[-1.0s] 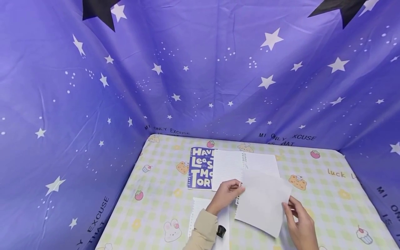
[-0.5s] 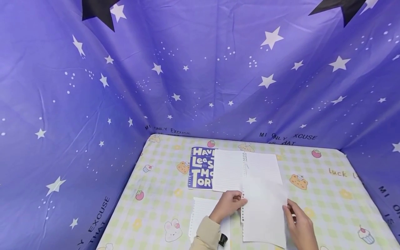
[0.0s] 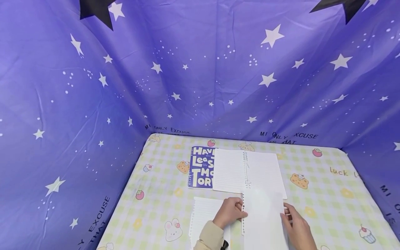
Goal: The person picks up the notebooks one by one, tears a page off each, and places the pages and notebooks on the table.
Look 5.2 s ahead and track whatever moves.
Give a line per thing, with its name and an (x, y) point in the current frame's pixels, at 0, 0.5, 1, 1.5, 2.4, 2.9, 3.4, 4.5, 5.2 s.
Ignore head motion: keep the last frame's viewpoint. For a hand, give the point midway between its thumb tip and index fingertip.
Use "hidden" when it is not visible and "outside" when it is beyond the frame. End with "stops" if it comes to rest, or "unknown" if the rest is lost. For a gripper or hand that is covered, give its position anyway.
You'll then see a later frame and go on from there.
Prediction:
torn white notebook page: (264, 220) (268, 226) (269, 227) (269, 226) (266, 229) (271, 237) stops
left hand: (252, 214) (253, 215) (253, 216) (252, 216) (250, 211) (242, 198) (229, 187) (222, 184) (222, 183)
right hand: (289, 210) (289, 216) (289, 217) (289, 217) (289, 216) (277, 208) (261, 196) (248, 188) (248, 187)

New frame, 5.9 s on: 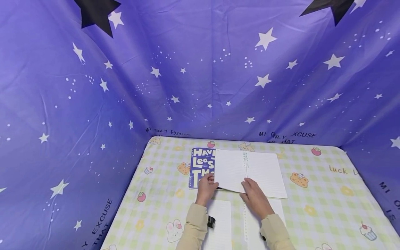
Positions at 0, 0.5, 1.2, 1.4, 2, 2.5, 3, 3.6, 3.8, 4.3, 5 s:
lilac spiral notebook: (248, 172) (249, 172) (250, 172) (251, 172) (254, 171) (256, 171) (258, 171) (261, 169) stops
left hand: (221, 180) (222, 178) (227, 175) (229, 174) (237, 172) (244, 171) (251, 172) (254, 174) (257, 177) (262, 182) (263, 183)
right hand: (247, 189) (240, 186) (238, 183) (238, 182) (242, 180) (246, 180) (251, 178) (259, 175) (261, 176) (267, 175) (273, 176)

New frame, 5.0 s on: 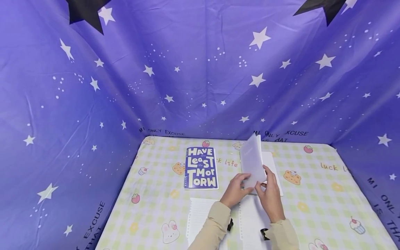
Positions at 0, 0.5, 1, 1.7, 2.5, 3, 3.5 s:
left hand: (258, 182) (258, 183) (260, 185) (261, 188) (260, 189) stops
right hand: (267, 175) (273, 176) (278, 178) (283, 181) (287, 187) (286, 190) (286, 191)

